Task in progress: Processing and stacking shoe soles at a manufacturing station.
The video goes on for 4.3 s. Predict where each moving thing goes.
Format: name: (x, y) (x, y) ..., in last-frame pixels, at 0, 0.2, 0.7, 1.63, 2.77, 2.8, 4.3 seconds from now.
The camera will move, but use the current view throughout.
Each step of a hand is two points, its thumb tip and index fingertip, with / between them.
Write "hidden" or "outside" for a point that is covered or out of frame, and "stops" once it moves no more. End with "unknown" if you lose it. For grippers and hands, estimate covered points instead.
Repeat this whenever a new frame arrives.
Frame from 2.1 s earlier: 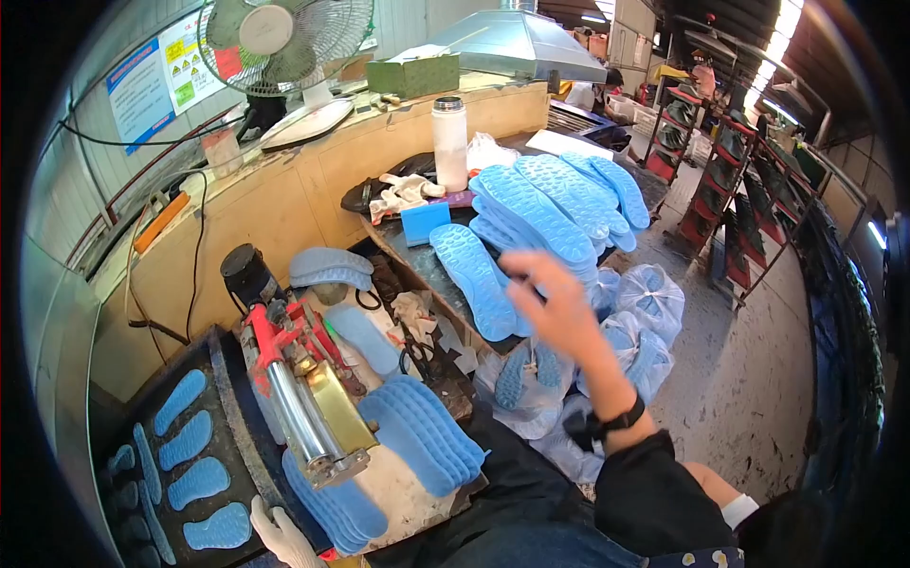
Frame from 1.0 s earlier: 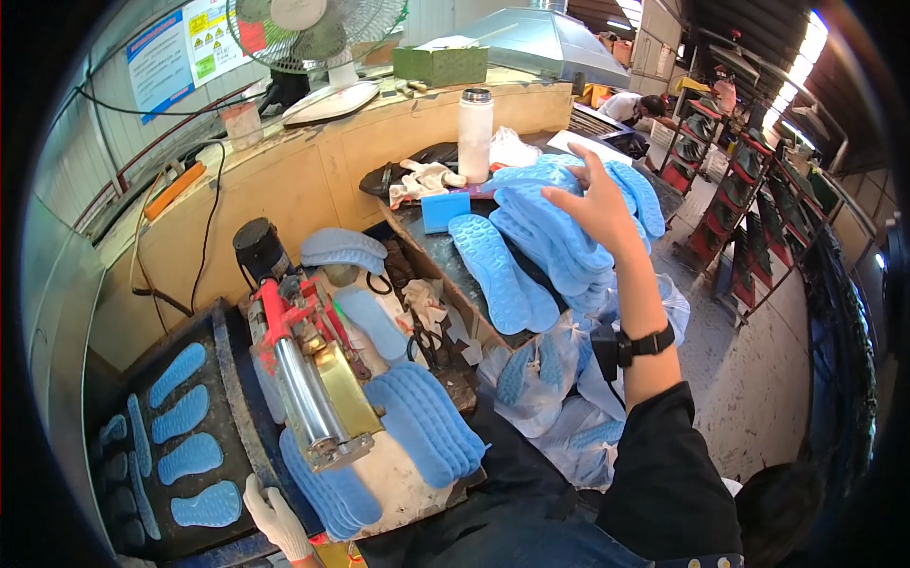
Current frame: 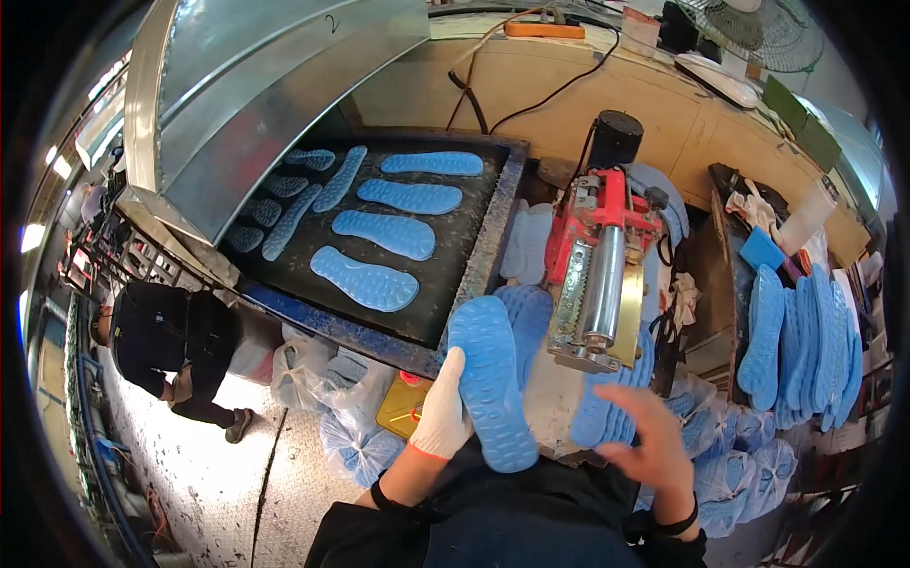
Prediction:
blue textured insole: (492, 381) (502, 373) (521, 343) stops
left hand: (452, 349)/(489, 342) (475, 338)/(499, 336) (524, 310)/(498, 298) (429, 298)/(406, 280) (471, 211)/(451, 210) (473, 211)/(453, 209) (494, 310)/(492, 284)
right hand: (594, 448)/(606, 392) (677, 397)/(673, 378) (610, 382)/(614, 375) (615, 382)/(618, 379) (616, 390)/(618, 380) (616, 391)/(618, 381) (616, 385)/(617, 372)

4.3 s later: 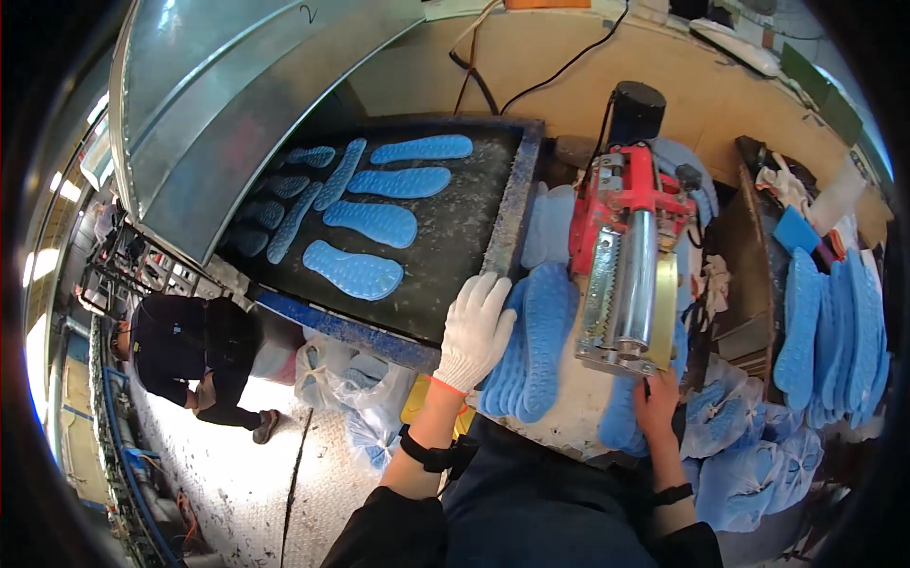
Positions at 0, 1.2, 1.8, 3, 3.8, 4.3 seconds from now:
blue textured insole: (545, 338) (545, 338) (545, 338) (536, 345) (480, 248) (476, 249)
blue textured insole: (798, 322) (798, 322) (798, 322) (793, 317) (789, 372) (706, 394)
left hand: (509, 312)/(505, 284) (514, 350)/(509, 330) (527, 324)/(513, 291) (519, 329)/(504, 293) (479, 230)/(502, 224) (480, 223)/(487, 224)
right hand: (642, 381)/(643, 367) (637, 378)/(637, 365) (629, 380)/(629, 368) (800, 311)/(806, 305) (799, 391)/(800, 356) (674, 456)/(688, 396)

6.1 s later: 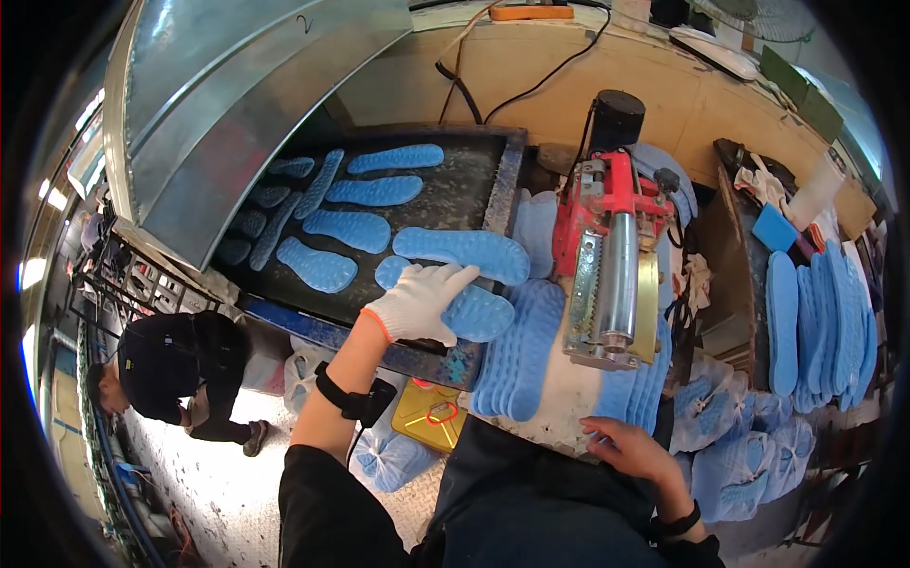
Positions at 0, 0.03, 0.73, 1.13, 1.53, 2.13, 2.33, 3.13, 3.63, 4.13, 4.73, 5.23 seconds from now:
blue textured insole: (462, 251) (462, 251) (460, 244) (443, 246) stops
pair of blue insoles: (850, 319) (850, 319) (850, 319) (850, 319) (856, 319) (855, 327) (859, 328) hidden (641, 328) (596, 295) hidden (874, 349)
left hand: (449, 332)/(472, 271) (450, 332)/(471, 269) (515, 320)/(515, 295) (540, 329)/(532, 292) (473, 337)/(466, 307) (538, 364)/(541, 322) (557, 375)/(570, 338) (623, 417)/(638, 358) (640, 417)/(575, 287) (587, 414)/(503, 309) (617, 430)/(636, 359) (630, 427)/(651, 389)
right hand: (592, 449)/(586, 422) (592, 448)/(586, 422) (609, 448)/(606, 423) (661, 453)/(658, 419) (857, 328)/(865, 322) (860, 320)/(864, 319) (871, 312)/(866, 306) unknown

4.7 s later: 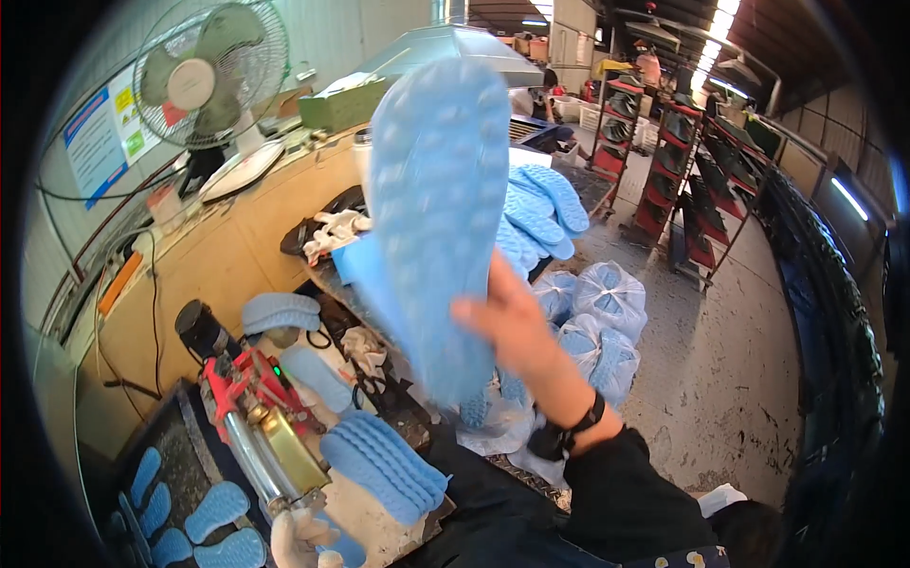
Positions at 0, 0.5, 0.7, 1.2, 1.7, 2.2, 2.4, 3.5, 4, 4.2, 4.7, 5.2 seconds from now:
pair of blue insoles: (434, 234) (526, 202) (491, 213) (470, 230) stops
blue textured insole: (474, 395) (474, 395) (474, 395) (474, 395) (472, 399) (469, 402) (468, 404) (456, 443) (423, 446) (387, 498) (192, 507) (199, 470)
blue textured insole: (509, 378) (509, 378) (509, 378) (509, 378) hidden hidden hidden hidden (535, 387) (543, 403) (334, 362) (160, 433)
left hand: (329, 552)/(282, 512) (356, 532)/(337, 501) (348, 544)/(328, 518) (366, 543)/(349, 521) (423, 528)/(415, 505) (431, 510)/(431, 486) (418, 472)/(404, 458) (430, 443)/(436, 440) (440, 466)/(444, 434) (376, 512)/(395, 470) (168, 509)/(170, 495) (178, 472)/(183, 466)
right hand: (450, 307)/(445, 235) (527, 199)/(524, 201) (487, 203)/(486, 203) (552, 199)/(553, 192) (501, 383)/(504, 383) (482, 407)/(485, 409) (471, 405)/(464, 404) (528, 390)/(533, 392) (554, 377)/(549, 376) (564, 391)/(557, 394) (313, 380)/(305, 350) (147, 418)/(145, 424)

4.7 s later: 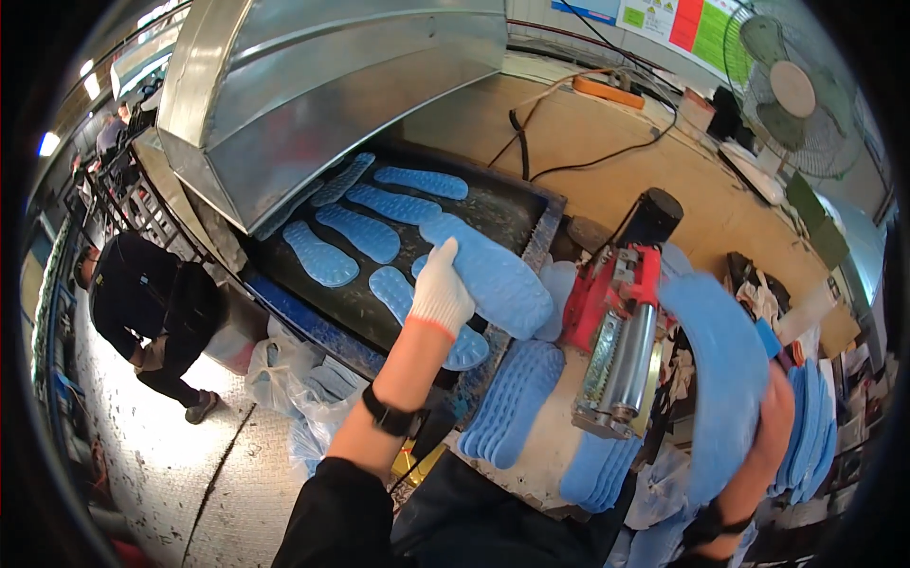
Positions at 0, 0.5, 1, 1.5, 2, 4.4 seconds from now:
blue textured insole: (486, 275) (492, 254) (491, 255) (473, 242) (473, 242) hidden
blue textured insole: (722, 383) (516, 200) (506, 216) (512, 210) (508, 222) hidden
left hand: (446, 238)/(464, 236) (466, 227)/(473, 231) (482, 231)/(470, 243) (521, 277)/(517, 265) (519, 345)/(531, 323) (632, 507)/(694, 520)
right hand: (756, 400)/(755, 372) (530, 183)/(515, 180) (527, 203)/(526, 202) (541, 202)/(541, 203) (534, 213)/(522, 207) outside

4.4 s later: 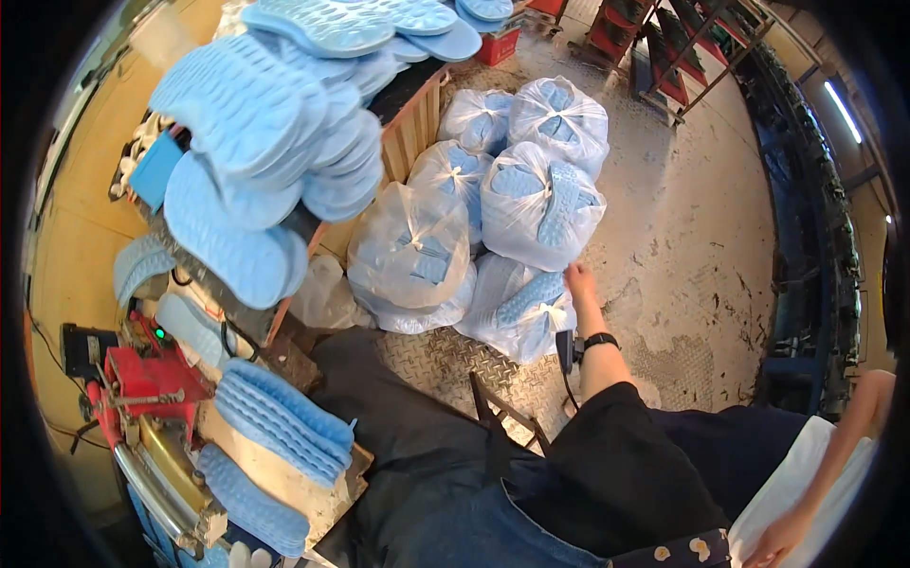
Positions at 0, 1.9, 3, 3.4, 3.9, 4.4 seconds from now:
blue dimpled insole: hidden (411, 326) (386, 337) (372, 329) (354, 334) (340, 351)
blue textured insole: (530, 297) (531, 306) (432, 300) (435, 272) (417, 274) (407, 284)
knotted plastic bag of insoles: (540, 206) (540, 206) (540, 206) (540, 206) (527, 212) (513, 284)
left hand: outside (376, 358)/(371, 320) (395, 369)/(389, 320) (393, 366)/(385, 316) (375, 374)/(365, 318) (367, 383)/(346, 365)
right hand: (566, 264)/(567, 265) (526, 333)/(526, 337) (462, 371)/(437, 350) (497, 244)/(493, 235) (539, 204)/(540, 212) (518, 270)/(517, 271)

